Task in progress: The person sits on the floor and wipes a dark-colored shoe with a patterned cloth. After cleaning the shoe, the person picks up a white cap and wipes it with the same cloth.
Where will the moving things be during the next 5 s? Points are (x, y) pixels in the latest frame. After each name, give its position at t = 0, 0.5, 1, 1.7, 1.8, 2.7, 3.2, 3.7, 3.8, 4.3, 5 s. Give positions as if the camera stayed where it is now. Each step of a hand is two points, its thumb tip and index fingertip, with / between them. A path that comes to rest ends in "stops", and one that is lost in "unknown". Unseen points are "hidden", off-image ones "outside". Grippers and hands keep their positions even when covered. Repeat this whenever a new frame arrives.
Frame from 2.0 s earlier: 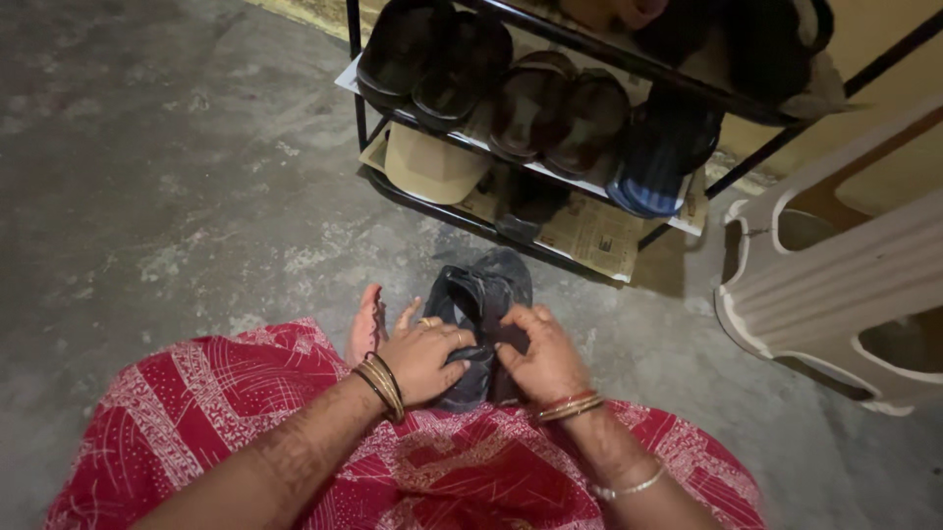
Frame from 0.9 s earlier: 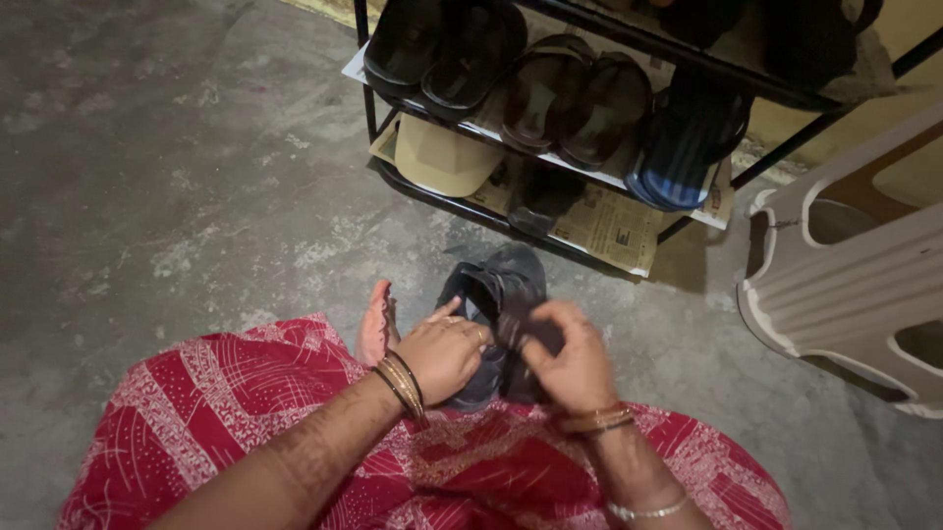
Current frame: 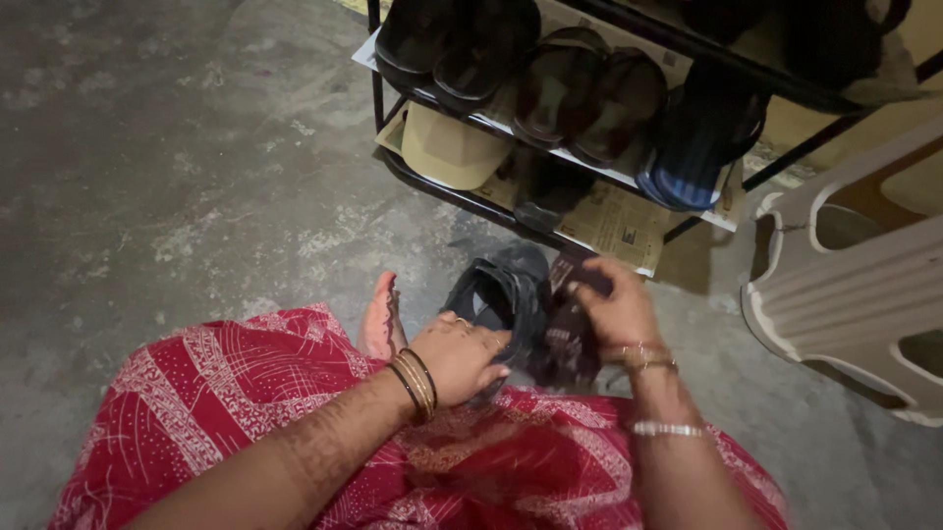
dark gray shoe: (498, 309) (487, 284) (478, 293) (479, 292) (478, 293) (477, 321) (470, 321) (467, 319) (467, 319) (473, 327) (466, 324)
dark patterned cloth: (569, 321) (591, 306) (545, 293) (548, 287) (542, 297) (552, 355) (529, 343) (523, 344) (523, 344) (523, 347) (519, 338)
left hand: (502, 370)/(503, 344) (416, 317)/(430, 306) (467, 307)/(456, 273) (461, 306)/(463, 275) (458, 307)/(462, 281) (465, 320)/(462, 282) (462, 304)/(463, 294) (465, 283)/(455, 288) (468, 281)/(457, 286) (498, 264)/(455, 285) (471, 279)/(454, 286)
right hand: (572, 292)/(581, 270) (603, 276)/(616, 259) (523, 298)/(530, 274) (536, 294)/(541, 273) (532, 306)/(535, 286) (525, 305)/(532, 302) (510, 305)/(521, 297) (507, 311)/(516, 302) (507, 313)/(515, 302) (504, 318)/(509, 298) (509, 307)/(517, 291)

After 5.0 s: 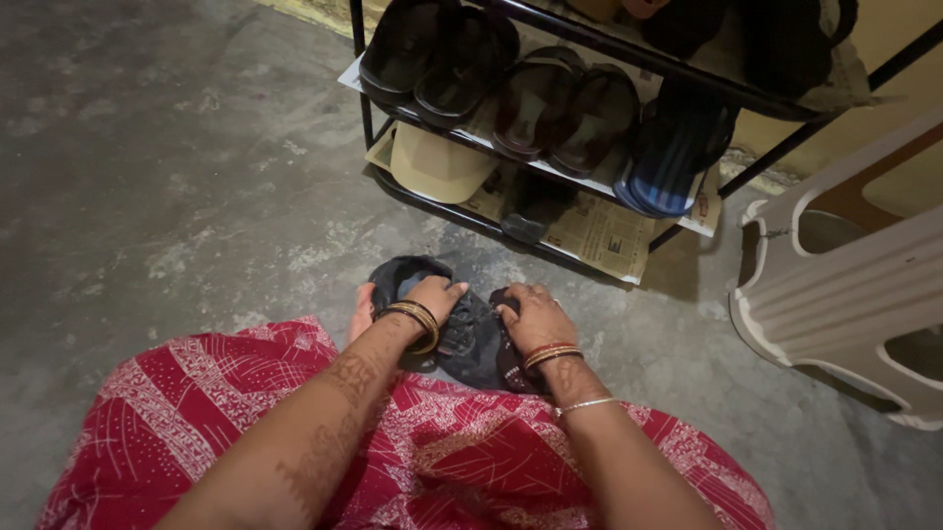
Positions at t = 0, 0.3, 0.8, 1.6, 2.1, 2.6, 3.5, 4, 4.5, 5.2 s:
dark gray shoe: (460, 330) (459, 327) (454, 329) (439, 330) (437, 333) (451, 330) stops
dark patterned cloth: (510, 342) (507, 318) (508, 319) (473, 307) (467, 291) (508, 334) (487, 315) stops
left hand: (464, 285)/(448, 292) (462, 284)/(449, 298) (454, 296)/(452, 306) (452, 308)/(463, 303) (453, 319)/(459, 299) (452, 319)/(444, 306) (457, 308)/(446, 302) (459, 307)/(447, 311) (460, 306)/(442, 315) (459, 307)/(445, 306)
right hand: (500, 310)/(508, 296) (495, 297)/(500, 275) (495, 309)/(493, 294) (468, 326)/(474, 310) (468, 318)/(459, 291) (500, 302)/(498, 286) (478, 320)/(485, 302) stops

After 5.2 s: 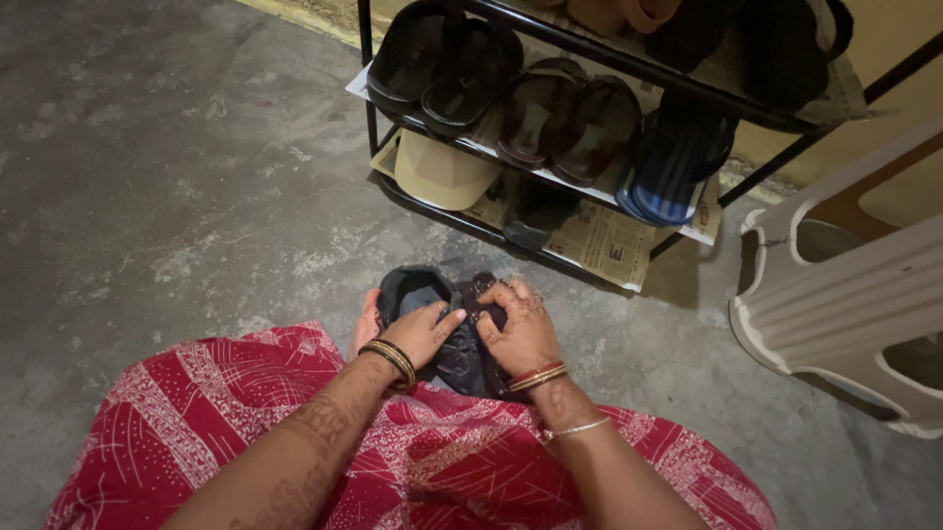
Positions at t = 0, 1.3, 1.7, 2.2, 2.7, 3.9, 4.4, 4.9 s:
dark gray shoe: (451, 339) (445, 341) (454, 338) (473, 305) (473, 295) (465, 295) stops
dark patterned cloth: (488, 317) (467, 299) (491, 296) (576, 274) (491, 353) (493, 360) (488, 368) (486, 369)
left hand: (459, 315)/(446, 314) (457, 316)/(455, 310) (463, 304)/(452, 308) (460, 272)/(453, 287) (481, 297)/(473, 296) (472, 294)/(472, 296) (470, 296)/(464, 300) (469, 301)/(448, 308)
right hand: (479, 322)/(483, 306) (469, 325)/(475, 305) (487, 313)/(493, 295) (577, 278)/(592, 263) (478, 328)/(492, 305) (479, 331)/(490, 309) (475, 344)/(485, 326) (473, 346)/(484, 327)

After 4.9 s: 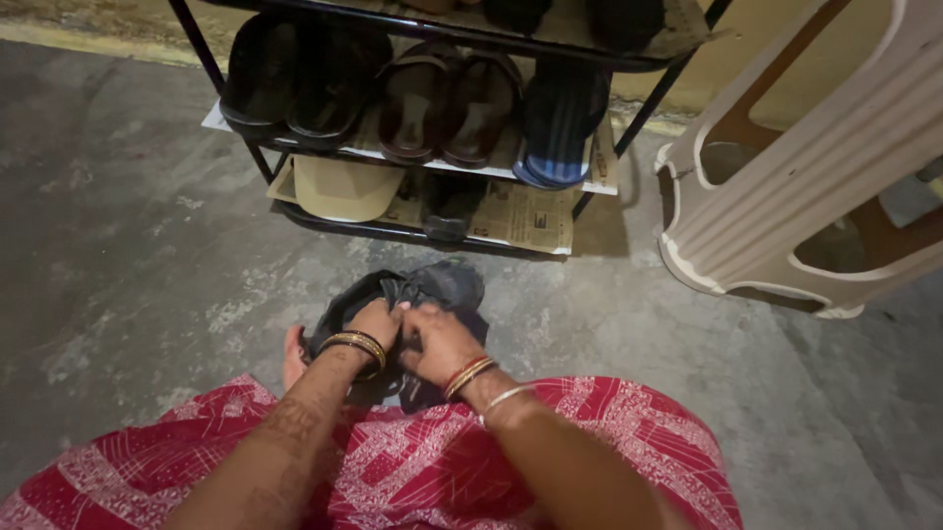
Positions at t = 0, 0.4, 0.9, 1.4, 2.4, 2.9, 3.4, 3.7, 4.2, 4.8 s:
dark patterned cloth: (427, 371) (428, 365) (428, 361) (423, 353) (425, 358) (422, 359) (425, 355) (434, 354) (444, 354) (433, 357)
right hand: (409, 352)/(416, 330) (415, 343)/(425, 325) (416, 340)/(423, 322) (418, 342)/(426, 322) (425, 326)/(436, 309) (411, 340)/(418, 320) (424, 329)/(431, 311) (431, 324)/(438, 305) (446, 321)/(450, 300) (430, 334)/(437, 314)

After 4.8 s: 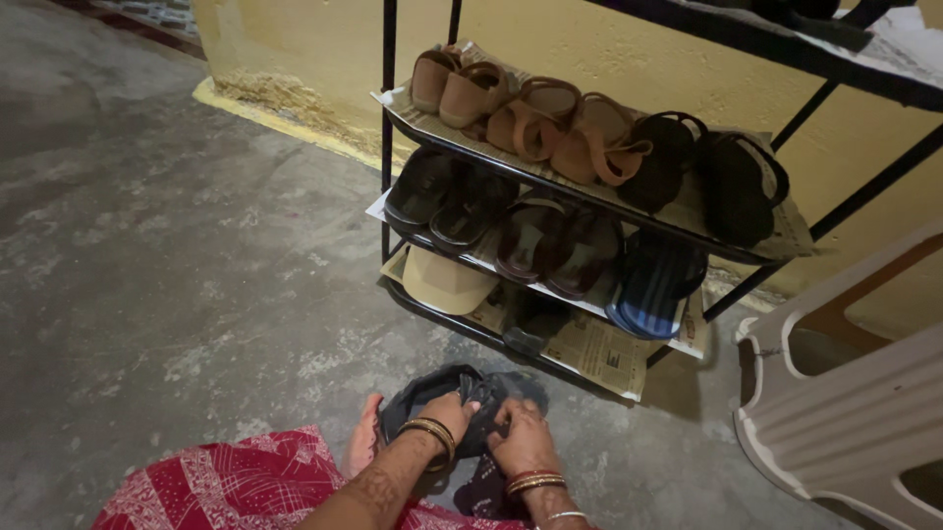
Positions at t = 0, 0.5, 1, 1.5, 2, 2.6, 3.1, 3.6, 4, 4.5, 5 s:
dark gray shoe: (464, 400) (464, 401) (462, 401) (464, 400) (464, 399) (463, 399) (460, 398) (463, 405) (466, 407) (476, 429) (450, 430)
dark patterned cloth: (489, 464) (484, 468) (476, 471) (481, 468) (482, 468) (476, 472) (476, 442) (520, 445) (509, 431) (480, 406) (467, 403)
left hand: (476, 404)/(459, 408) (476, 403)/(458, 410) (475, 402)/(458, 408) (476, 403)/(459, 408) (477, 403)/(459, 409) (474, 402)/(458, 409) (472, 401)/(460, 402) (478, 414)/(459, 410) (468, 444)/(453, 421) (462, 407)/(459, 409) (433, 400)/(434, 400)
right hand: (491, 438)/(503, 421) (480, 448)/(491, 432) (475, 450)/(484, 432) (478, 446)/(489, 428) (478, 448)/(488, 430) (463, 464)/(467, 446) (482, 430)/(487, 380) (539, 415)/(551, 374) (524, 415)/(529, 376) (489, 430)/(479, 386) (468, 443)/(459, 398)

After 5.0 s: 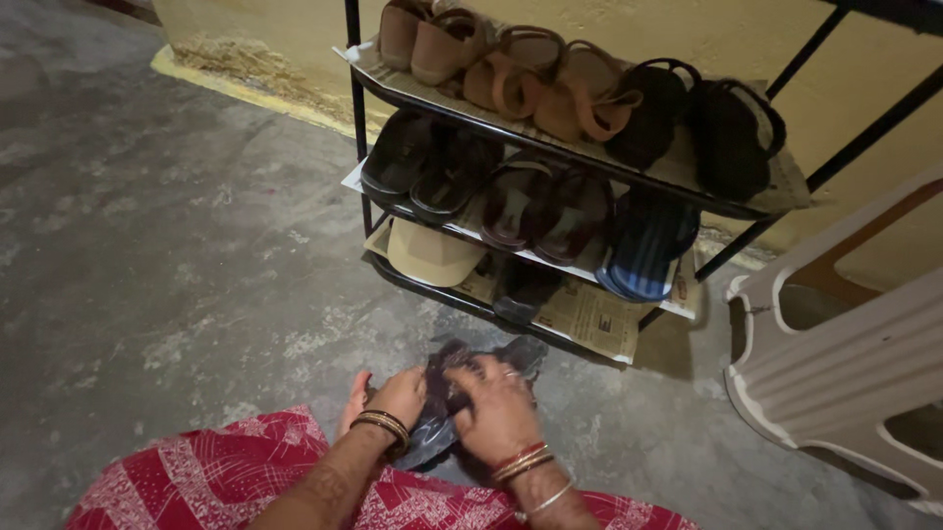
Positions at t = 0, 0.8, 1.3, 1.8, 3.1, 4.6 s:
dark patterned cloth: (460, 378) (459, 388) (463, 390) (489, 384) (455, 397) (453, 398)
right hand: (461, 418)/(451, 373) (472, 423)/(455, 398) (474, 425)/(458, 399) (497, 400)/(486, 374) (465, 427)/(450, 402) (465, 428)/(450, 403)

